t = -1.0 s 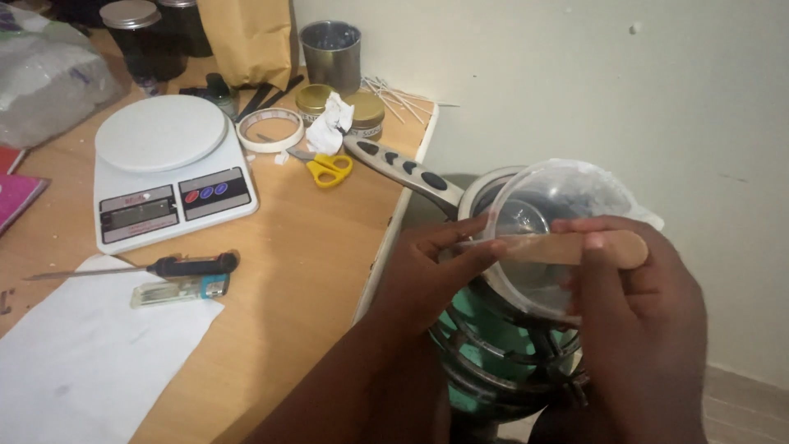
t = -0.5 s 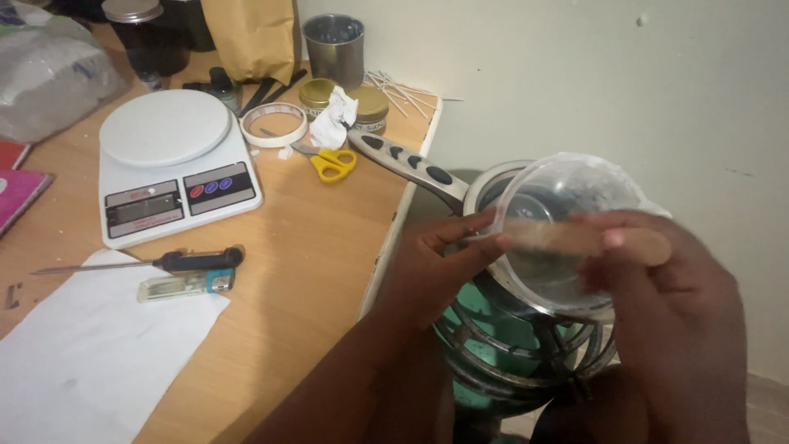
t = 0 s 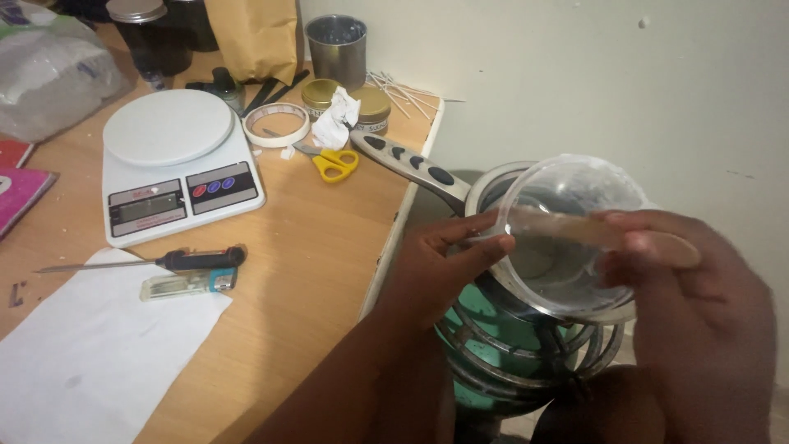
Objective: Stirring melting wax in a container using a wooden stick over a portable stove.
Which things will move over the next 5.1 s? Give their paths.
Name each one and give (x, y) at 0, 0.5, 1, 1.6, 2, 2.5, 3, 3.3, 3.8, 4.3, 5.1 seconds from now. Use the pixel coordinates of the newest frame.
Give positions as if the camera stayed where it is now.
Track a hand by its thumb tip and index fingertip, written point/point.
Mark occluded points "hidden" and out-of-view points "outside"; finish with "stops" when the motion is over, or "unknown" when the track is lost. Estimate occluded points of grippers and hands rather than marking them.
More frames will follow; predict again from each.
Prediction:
flat wooden stirring stick: (598, 234) (646, 241) (607, 240) (599, 230) (625, 228) (668, 241) (643, 223) (576, 185) (620, 231) (600, 226) (586, 250)
right hand: (635, 240)/(612, 224) (689, 244)/(670, 236) (636, 248)/(611, 235) (631, 235)/(610, 227) (659, 236)/(634, 228) (700, 243)/(705, 216) (674, 248)/(675, 237) (595, 171)/(580, 182) (675, 213)/(682, 214) (611, 243)/(596, 240) (621, 241)/(590, 241)

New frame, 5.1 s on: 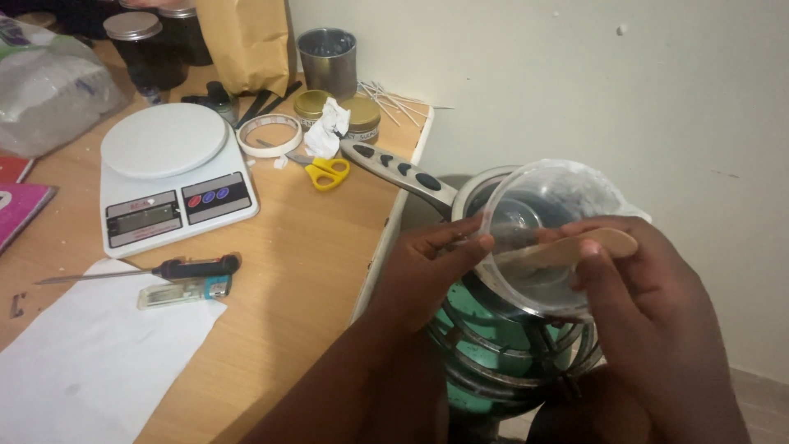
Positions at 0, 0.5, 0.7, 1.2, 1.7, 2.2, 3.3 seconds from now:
flat wooden stirring stick: (561, 252) (551, 248) (562, 251) (566, 258) (567, 259) (564, 262) (543, 261)
right hand: (592, 241)/(565, 242) (571, 243)/(546, 238) (599, 245)/(569, 237) (599, 253)/(580, 246) (603, 251)/(578, 246) (585, 260)/(568, 245) (535, 262)/(523, 243)

